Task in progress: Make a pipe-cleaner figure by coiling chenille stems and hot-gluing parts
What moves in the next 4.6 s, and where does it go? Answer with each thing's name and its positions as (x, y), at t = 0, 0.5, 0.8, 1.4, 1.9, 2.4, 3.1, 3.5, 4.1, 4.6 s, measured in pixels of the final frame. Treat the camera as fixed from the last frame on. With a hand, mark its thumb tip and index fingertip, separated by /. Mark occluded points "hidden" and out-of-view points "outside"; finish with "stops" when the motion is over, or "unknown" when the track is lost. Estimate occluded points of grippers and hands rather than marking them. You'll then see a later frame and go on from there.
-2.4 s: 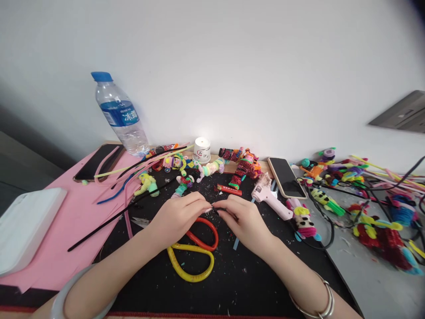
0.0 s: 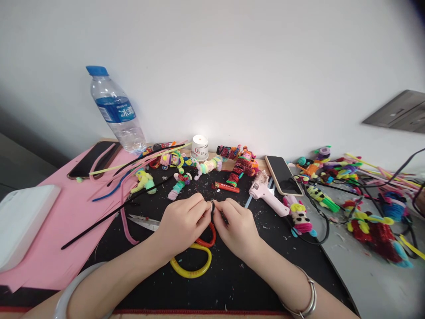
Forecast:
short black pipe-cleaner piece: (213, 204) (213, 202) (213, 203) (216, 193) (215, 199) (215, 201) (216, 201) (215, 201) (214, 205) (216, 197)
left hand: (207, 208)/(207, 214) (208, 206)/(210, 209) (208, 205)/(208, 212) (207, 201)/(214, 193) (207, 203)/(214, 198) (209, 205)/(213, 205) (208, 204)/(214, 199) (209, 205)/(212, 204) (210, 205)/(212, 207) (207, 203)/(215, 195)
right hand: (216, 208)/(214, 214) (217, 207)/(212, 207) (217, 207)/(212, 207) (224, 202)/(218, 202) (221, 205)/(215, 204) (218, 207)/(214, 210) (221, 205)/(214, 207) (219, 206)/(214, 209) (218, 206)/(215, 216) (222, 202)/(214, 199)

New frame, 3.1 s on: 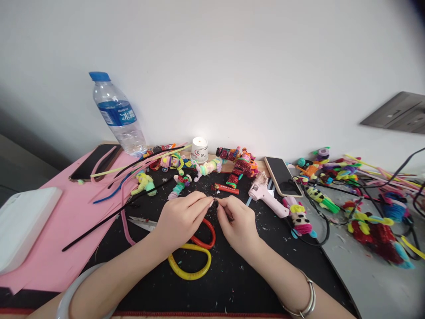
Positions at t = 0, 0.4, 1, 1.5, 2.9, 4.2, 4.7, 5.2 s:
left hand: (208, 205)/(214, 200) (208, 206)/(212, 205) (209, 206)/(212, 209) (207, 204)/(214, 196) (201, 198)/(204, 196) (203, 202)/(206, 204) stops
right hand: (220, 206)/(214, 208) (219, 207)/(213, 211) (217, 207)/(214, 217) (222, 203)/(214, 201) (211, 205)/(207, 204) (220, 201)/(213, 197) (216, 205)/(210, 204) (216, 206)/(211, 206)

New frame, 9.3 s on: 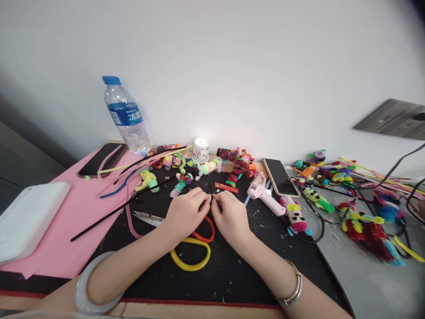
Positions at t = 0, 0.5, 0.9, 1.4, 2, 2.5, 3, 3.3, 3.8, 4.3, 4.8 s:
right hand: (214, 199)/(212, 202) (217, 198)/(212, 199) (217, 199)/(213, 200) (217, 200)/(214, 203) (216, 199)/(214, 205) (218, 199)/(213, 200) (218, 200)/(215, 207) (218, 199)/(216, 208) (217, 199)/(212, 202) (219, 197)/(214, 195) (225, 194)/(225, 204)

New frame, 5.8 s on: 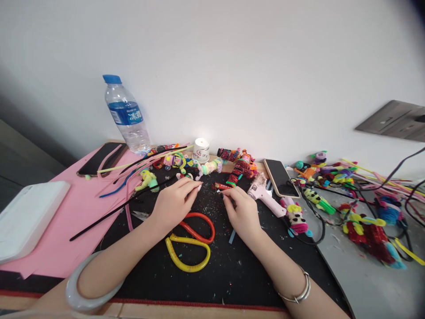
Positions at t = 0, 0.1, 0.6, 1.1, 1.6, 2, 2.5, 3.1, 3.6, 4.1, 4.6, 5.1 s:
pink hot glue gun: (264, 194) (264, 194) (264, 194) (264, 194) (264, 194) (264, 194) (264, 194) (264, 194) (264, 194) (262, 190) (281, 178) (254, 191)
teal, pink and green pipe-cleaner figure: (184, 177) (184, 177) (184, 177) (184, 177) (184, 177) (184, 177) (184, 177) (184, 177) (184, 177) (185, 183) (186, 174) (204, 190)
left hand: (197, 189)/(203, 185) (196, 188)/(202, 185) (196, 187)/(201, 184) (189, 182)/(194, 178) (181, 174)/(184, 171) (181, 174)/(185, 171) (208, 202)/(211, 199) (205, 197)/(208, 199) (181, 179)/(177, 188) (184, 186)/(177, 185) (189, 182)/(179, 181) (209, 201)/(196, 194)
right hand: (226, 195)/(220, 196) (224, 196)/(218, 195) (216, 197)/(212, 195) (218, 198)/(212, 192) (223, 194)/(217, 193) (228, 193)/(222, 196) (223, 197)/(215, 197) (228, 194)/(222, 193) (250, 186)/(254, 193) (264, 199)/(267, 187) (275, 186)/(278, 181) (245, 202)/(243, 197)

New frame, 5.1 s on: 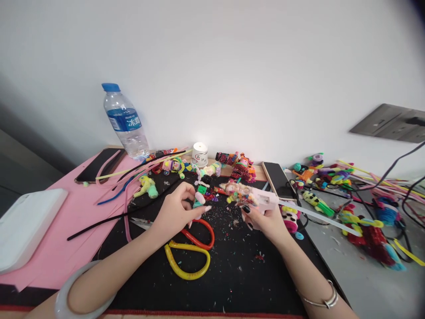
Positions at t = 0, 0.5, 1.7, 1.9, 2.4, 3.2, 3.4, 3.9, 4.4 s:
pink hot glue gun: (252, 196) (242, 204) (240, 205) (241, 205) (246, 205) (252, 206) (249, 208) (244, 212) (245, 212)
teal, pink and green pipe-cleaner figure: (203, 195) (205, 204) (205, 202) (205, 201) (205, 206) (207, 208) (207, 208) (206, 205) (204, 203)
left hand: (208, 207)/(195, 199) (214, 214)/(199, 205) (209, 213)/(198, 206) (209, 212)/(198, 205) (214, 212)/(201, 205) (214, 212)/(204, 202) (215, 212)/(205, 203) (214, 211)/(205, 202) (211, 208)/(202, 199)
right hand: (244, 207)/(242, 201) (237, 214)/(232, 210) (238, 214)/(241, 219) (240, 213)/(241, 218) (242, 214)/(239, 215) (246, 214)/(252, 219) (242, 215)/(254, 221) (237, 219)/(240, 212) (240, 219)/(239, 208)

